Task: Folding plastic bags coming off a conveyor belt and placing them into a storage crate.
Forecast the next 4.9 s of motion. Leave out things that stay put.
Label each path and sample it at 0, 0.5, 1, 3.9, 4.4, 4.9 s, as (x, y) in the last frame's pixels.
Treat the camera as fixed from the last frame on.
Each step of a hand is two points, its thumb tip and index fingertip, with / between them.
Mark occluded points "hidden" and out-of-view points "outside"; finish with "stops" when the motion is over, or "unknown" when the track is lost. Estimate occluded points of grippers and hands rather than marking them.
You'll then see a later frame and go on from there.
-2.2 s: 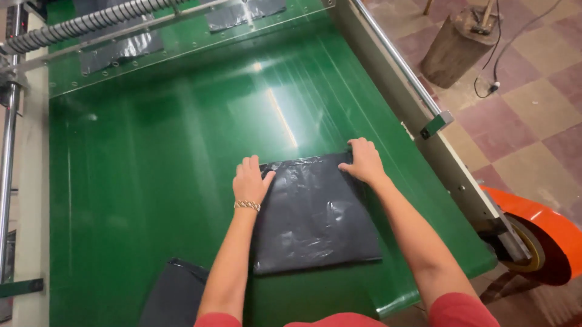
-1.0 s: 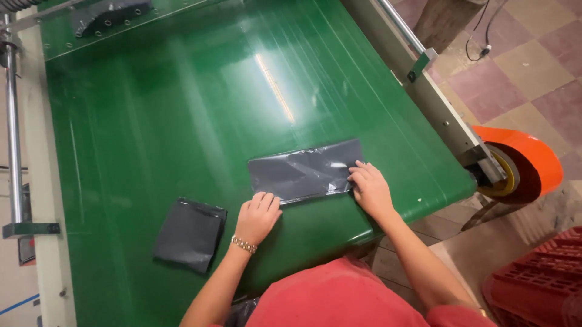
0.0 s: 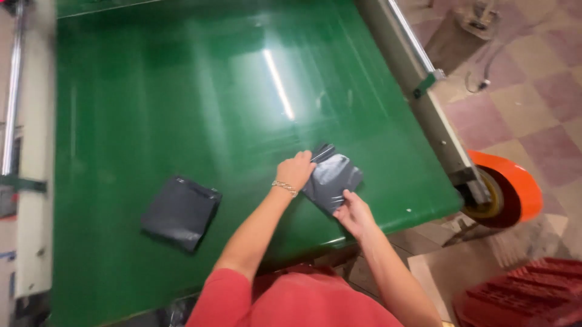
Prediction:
black plastic bag stack: (331, 180) (264, 206) (173, 212) outside outside hidden
left hand: (315, 165)/(306, 161) (246, 202)/(240, 201) (167, 199)/(154, 199) unknown
right hand: (345, 191)/(345, 194) (280, 201)/(291, 184) (201, 211)/(213, 195) outside outside outside

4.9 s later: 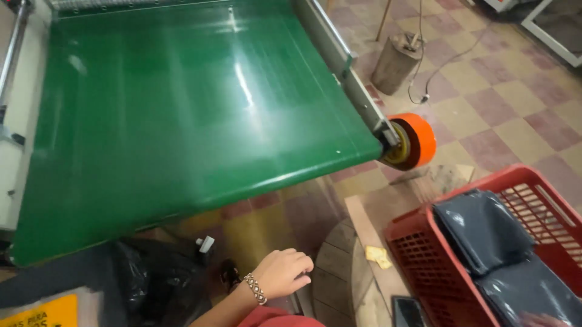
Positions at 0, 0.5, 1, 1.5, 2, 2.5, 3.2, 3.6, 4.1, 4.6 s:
black plastic bag stack: hidden outside outside outside (78, 120) (82, 117) (75, 113) (103, 108) (142, 122) (133, 114)
left hand: (307, 278)/(302, 273) (189, 228)/(185, 219) (139, 233)/(136, 223) (156, 208)/(142, 184) (173, 203)/(160, 187) (173, 196)/(163, 186) (77, 237)/(90, 217) (80, 132)/(78, 128) (107, 106)/(104, 104) (167, 142)/(157, 122)
right hand: outside/(478, 309) (222, 201)/(221, 201) (179, 170)/(180, 169) (180, 153)/(190, 150) (165, 169)/(187, 179) (167, 161)/(184, 173) (181, 188)/(184, 170) (194, 104)/(191, 131) (177, 93)/(187, 83) (177, 99)/(181, 92)

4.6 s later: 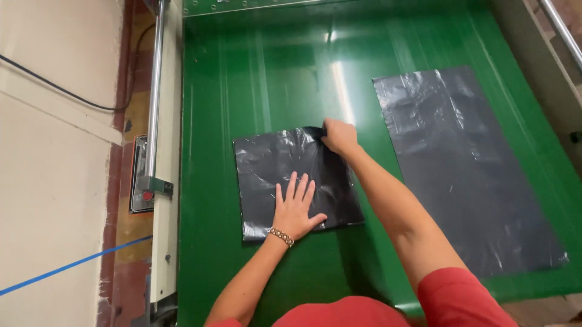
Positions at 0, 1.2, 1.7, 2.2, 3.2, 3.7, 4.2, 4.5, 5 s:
black plastic bag stack: (296, 183) (298, 212) (302, 213) (328, 224) (323, 226) stops
black plastic bag stack: (464, 171) (464, 171) (464, 171) (464, 171) (452, 164) (480, 193) (452, 233) (458, 233) (457, 222)
left hand: (328, 218)/(312, 184) (300, 215)/(287, 187) (269, 243)/(265, 242) (296, 210)/(293, 219) (498, 301)/(485, 258) (471, 289)/(467, 285) (421, 180)/(410, 175) (419, 184)/(411, 179) (418, 176)/(415, 165)
right hand: (323, 138)/(326, 129) (291, 219)/(299, 185) (286, 252)/(280, 223) (340, 233)/(336, 227) (535, 235)/(551, 229) outside/(573, 255) (507, 188)/(511, 190) (500, 185)/(509, 163) (507, 167)/(504, 156)

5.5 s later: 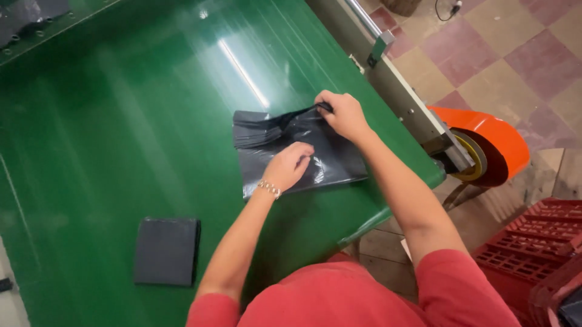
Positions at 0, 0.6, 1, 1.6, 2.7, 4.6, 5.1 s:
black plastic bag stack: (302, 152) (298, 168) (299, 169) (312, 182) (182, 240) outside outside
left hand: (304, 158)/(309, 152) (232, 157)/(250, 154) (267, 203)/(264, 194) (281, 163)/(290, 180) (147, 240)/(137, 240) unknown
right hand: (319, 111)/(317, 106) (348, 176)/(344, 176) (324, 196)/(315, 176) (328, 200)/(321, 198) (191, 249)/(197, 230) outside outside

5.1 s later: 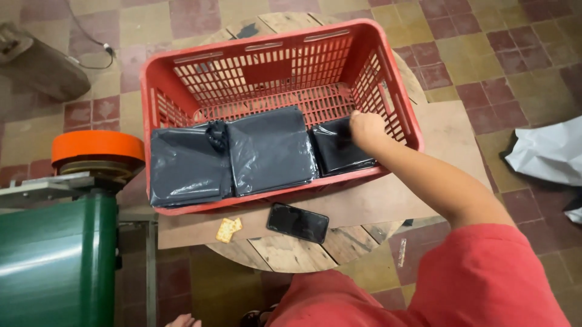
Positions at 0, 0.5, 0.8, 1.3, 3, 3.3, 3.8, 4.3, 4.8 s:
yellow cracker: (226, 231) (226, 231) (228, 224) (225, 251) hidden hidden hidden hidden hidden
right hand: (357, 125)/(358, 123) (338, 156)/(327, 136) (355, 140)/(348, 129) (282, 246)/(275, 228) outside outside (49, 277)/(52, 244) (1, 287)/(15, 268) (7, 323)/(8, 323)

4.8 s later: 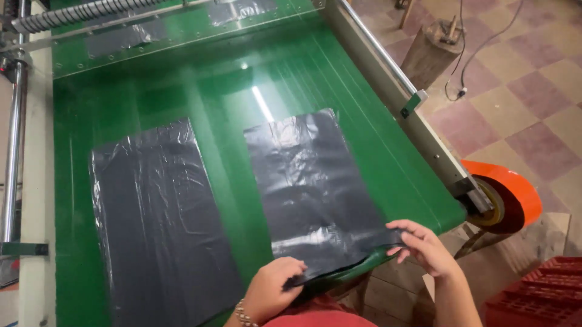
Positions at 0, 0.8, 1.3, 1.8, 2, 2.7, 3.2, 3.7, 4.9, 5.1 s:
black plastic bag stack: (314, 193) (306, 180) (304, 175) (299, 190) (299, 195) (301, 194) (309, 211) (318, 203) (285, 225) (285, 225)
black plastic bag stack: (159, 227) (159, 227) (159, 227) (159, 227) (159, 227) (159, 227) (159, 227) (159, 227) (170, 218) (184, 229)
left hand: (301, 286)/(302, 278) (255, 151)/(249, 150) (310, 172)/(306, 167) (234, 178)/(262, 178) (250, 192)/(243, 186) (285, 233)/(278, 205) (298, 192)/(303, 217) (292, 203)/(280, 204) (168, 318)/(163, 303) outside
right hand: (400, 236)/(388, 227) (329, 135)/(334, 126) (326, 139)/(327, 133) (348, 198)/(341, 195) (352, 203)/(345, 198) (333, 184)/(340, 162) (320, 241)/(310, 235) (347, 218)/(347, 214) (227, 281)/(210, 290) (240, 290)/(230, 299)

